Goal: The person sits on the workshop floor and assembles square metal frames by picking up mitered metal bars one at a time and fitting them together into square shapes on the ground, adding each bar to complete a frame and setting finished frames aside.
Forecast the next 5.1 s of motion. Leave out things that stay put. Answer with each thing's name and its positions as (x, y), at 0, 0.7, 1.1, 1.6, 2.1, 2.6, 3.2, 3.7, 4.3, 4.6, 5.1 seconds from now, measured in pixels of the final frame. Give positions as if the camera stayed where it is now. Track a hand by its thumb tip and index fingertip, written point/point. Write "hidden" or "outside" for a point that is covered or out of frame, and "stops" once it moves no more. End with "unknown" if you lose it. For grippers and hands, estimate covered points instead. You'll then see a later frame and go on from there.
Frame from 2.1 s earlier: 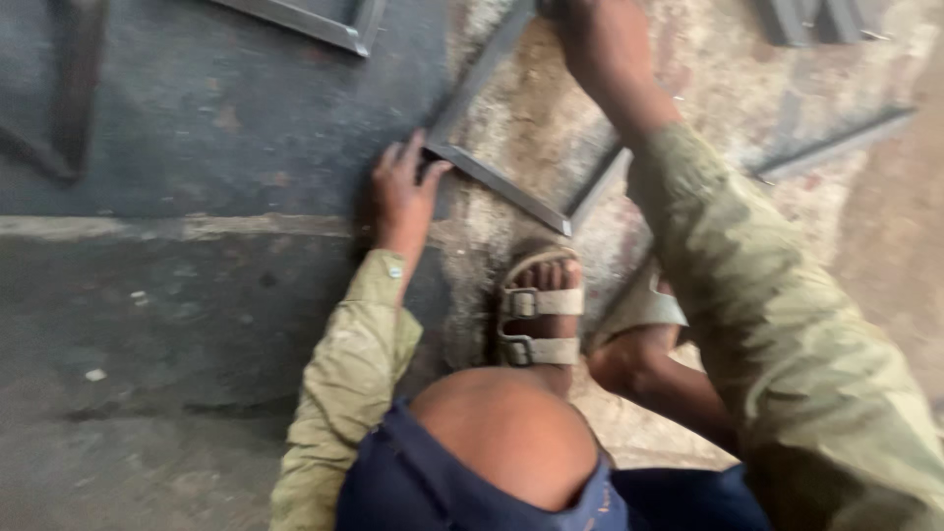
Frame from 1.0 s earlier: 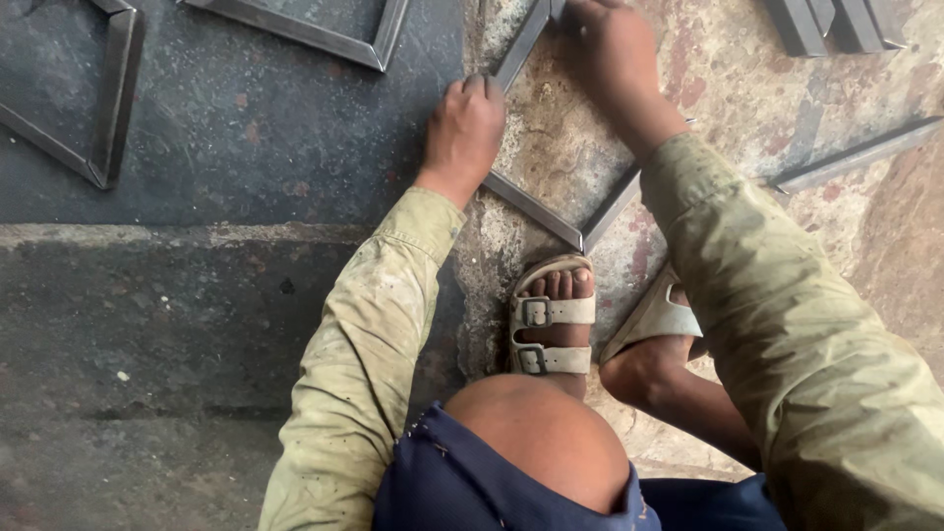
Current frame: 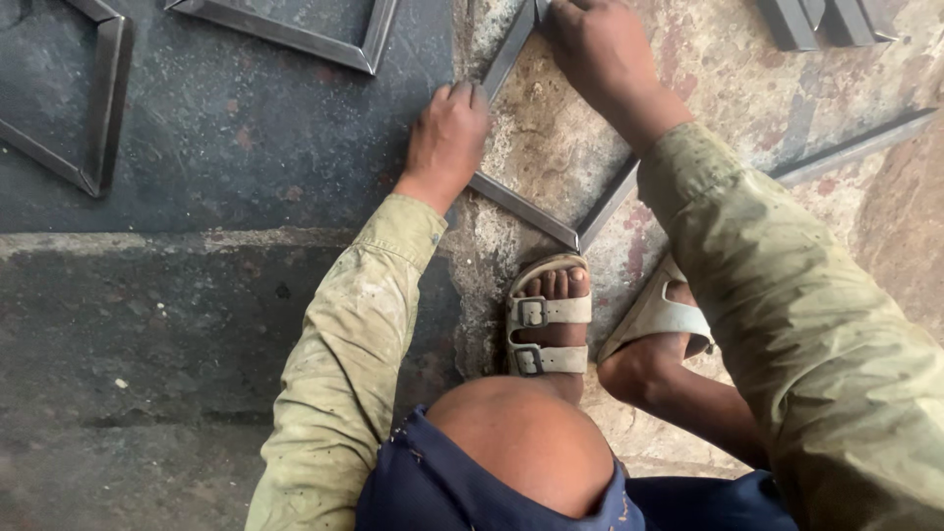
square metal frame: (552, 121) (551, 118) (553, 122) (550, 125) (552, 124) (550, 124) (547, 130) (535, 143) (533, 150) stops
left hand: (477, 111)/(477, 100) (473, 111)/(474, 101) (487, 127)/(473, 99) (486, 127)/(469, 103) (484, 129)/(466, 100) (483, 128)/(466, 98) (474, 130)/(461, 109) (485, 225)/(484, 193) (466, 225)/(465, 198) (501, 208)/(509, 172) (494, 231)/(510, 183)
right hand: (542, 25)/(555, 20) (554, 35)/(557, 23) (622, 39)/(649, 18) (631, 147)/(674, 121) (631, 149)/(671, 120) (621, 155)/(667, 117) (616, 161)/(650, 132) (591, 154)/(622, 142) (566, 176)/(590, 161) (532, 162)/(554, 146) (563, 176)/(592, 152)

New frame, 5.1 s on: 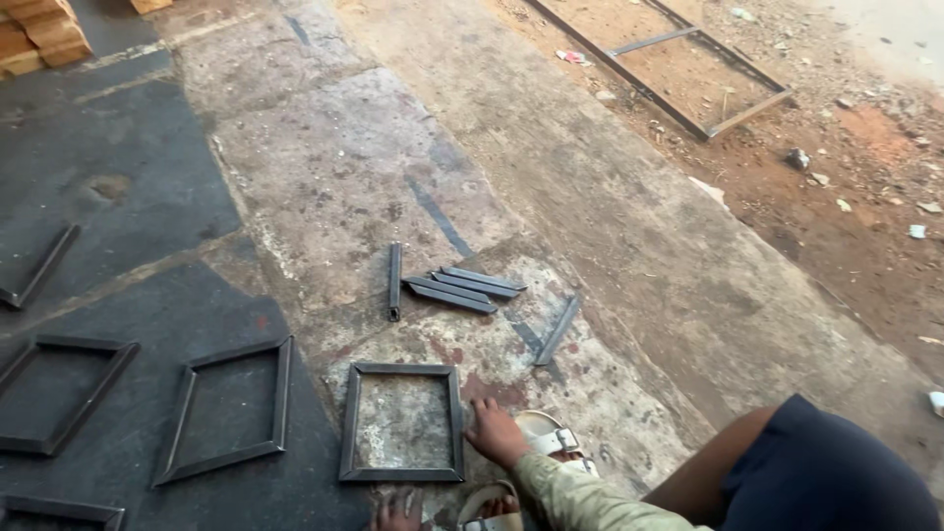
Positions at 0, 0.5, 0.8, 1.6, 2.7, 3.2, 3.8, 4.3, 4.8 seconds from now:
bunch of mitered metal bars: (462, 289) (462, 289) (462, 289) (462, 289) (462, 289) (462, 289) (486, 302) (562, 346) (565, 351)
left hand: (441, 515)/(429, 464) (435, 529)/(424, 490) outside/(431, 516) (459, 529)/(452, 505) (420, 504)/(400, 488) (441, 472)/(428, 445) (416, 377)/(424, 355) (459, 380)/(450, 348) (379, 310)/(368, 284)
right hand: (462, 433)/(471, 406) (472, 433)/(477, 420) (486, 428)/(487, 412) (480, 456)/(491, 417) (560, 324)/(588, 282) unknown

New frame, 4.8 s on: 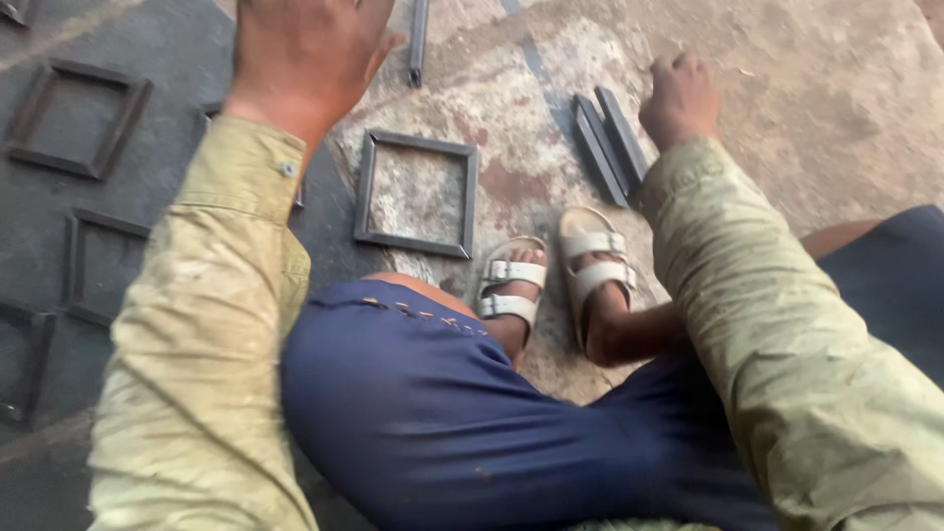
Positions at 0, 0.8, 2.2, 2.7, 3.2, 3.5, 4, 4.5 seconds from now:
mitered metal bar: hidden (624, 127) (500, 60) (498, 52) (480, 31) (475, 17) (469, 15) (467, 2)
mitered metal bar: (417, 40) (417, 52) (436, 91) (436, 80) (431, 67) (427, 54) (427, 62) (422, 39)
left hand: (378, 43)/(362, 1) (421, 64)/(402, 61) (413, 131)/(409, 108) (429, 118)/(412, 92) (423, 100)/(416, 90) (427, 90)/(409, 64) (420, 97)/(412, 90) (407, 75)/(404, 52)
right hand: (652, 96)/(650, 63) (616, 157)/(635, 140) (514, 96)/(512, 80) (514, 91)/(507, 75) (493, 69)/(487, 55) (495, 56)/(482, 43) (488, 62)/(478, 47) (485, 53)/(478, 44)

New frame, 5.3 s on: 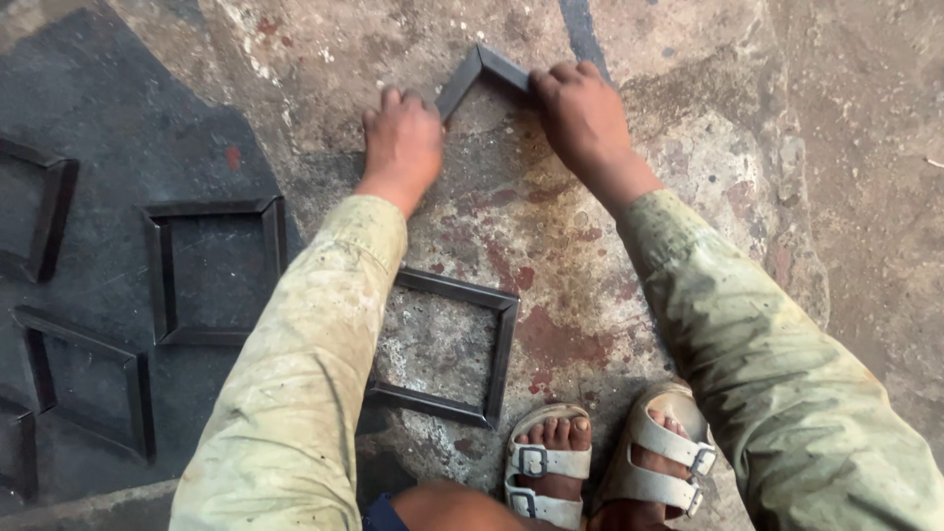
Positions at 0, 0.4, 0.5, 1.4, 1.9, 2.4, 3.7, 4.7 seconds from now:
mitered metal bar: (525, 81) (529, 49) (529, 40) (544, 44) (574, 131) stops
mitered metal bar: (453, 93) (450, 62) (450, 53) (438, 61) (394, 154) stops
mitered metal bar: hidden hidden hidden hidden hidden (592, 290) (405, 204) (442, 197)
left hand: (435, 130)/(426, 116) (437, 99)/(419, 86) (435, 97)/(417, 80) (425, 102)/(396, 53) (378, 257)/(363, 207) (474, 352)/(451, 311) (444, 245)/(423, 243) (486, 224)/(427, 197)
right hand: (550, 94)/(535, 74) (547, 75)/(534, 54) (544, 70)/(531, 49) (560, 57)/(579, 29) (667, 302)/(690, 256) (601, 301)/(584, 279) (532, 276)/(556, 229) (508, 244)/(505, 210)

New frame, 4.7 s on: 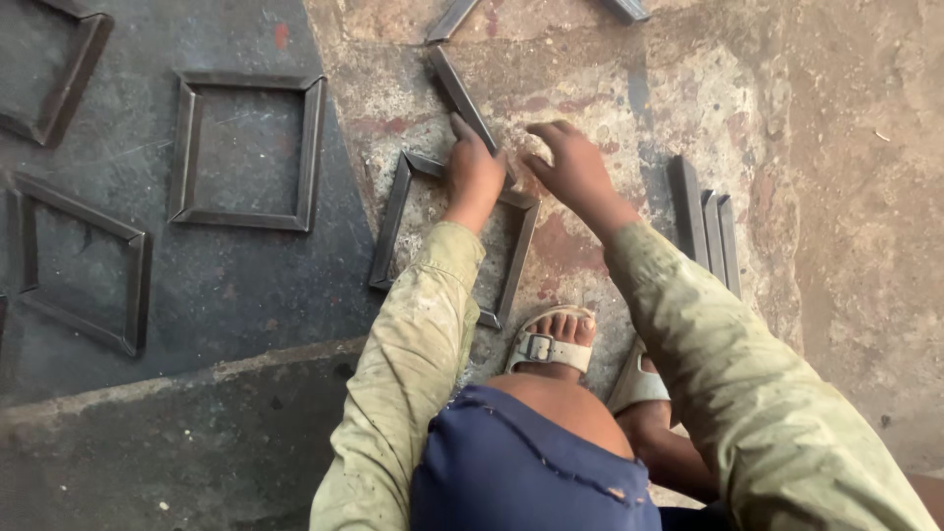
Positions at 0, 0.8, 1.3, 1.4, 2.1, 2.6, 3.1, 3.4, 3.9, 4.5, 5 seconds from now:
mitered metal bar: (469, 112) (489, 111) (479, 117) (482, 115) (477, 108) (463, 97) (469, 94) (469, 93) (479, 87) stops
left hand: (508, 143)/(454, 112) (489, 122)/(457, 93) (492, 116)/(471, 95) (489, 115)/(469, 100) (490, 126)/(458, 85) (480, 116)/(444, 72) (485, 109)/(445, 65) (487, 113)/(450, 69) (495, 104)/(453, 65) stops
right hand: (527, 161)/(529, 128) (517, 137)/(501, 129) (503, 171)/(503, 157) (508, 170)/(509, 136) (505, 166)/(499, 120) (494, 152)/(487, 114) (497, 149)/(490, 111) (496, 149)/(492, 112) (507, 124)/(498, 97) stops

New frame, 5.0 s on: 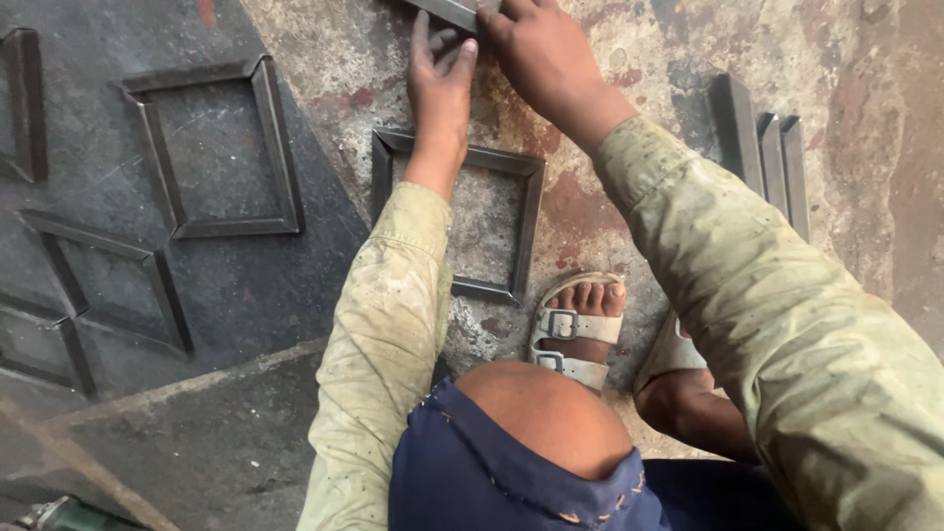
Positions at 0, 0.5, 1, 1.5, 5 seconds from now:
mitered metal bar: hidden (725, 144) (683, 134) (668, 70) (574, 27)
left hand: (478, 26)/outside (530, 71)/(521, 71) (649, 188)/(637, 133) (637, 151)/(603, 91) (570, 252)/(565, 206)
right hand: (497, 43)/(484, 11) (707, 121)/(742, 77) (690, 120)/(713, 49) (676, 49)/(702, 17) (581, 25)/outside

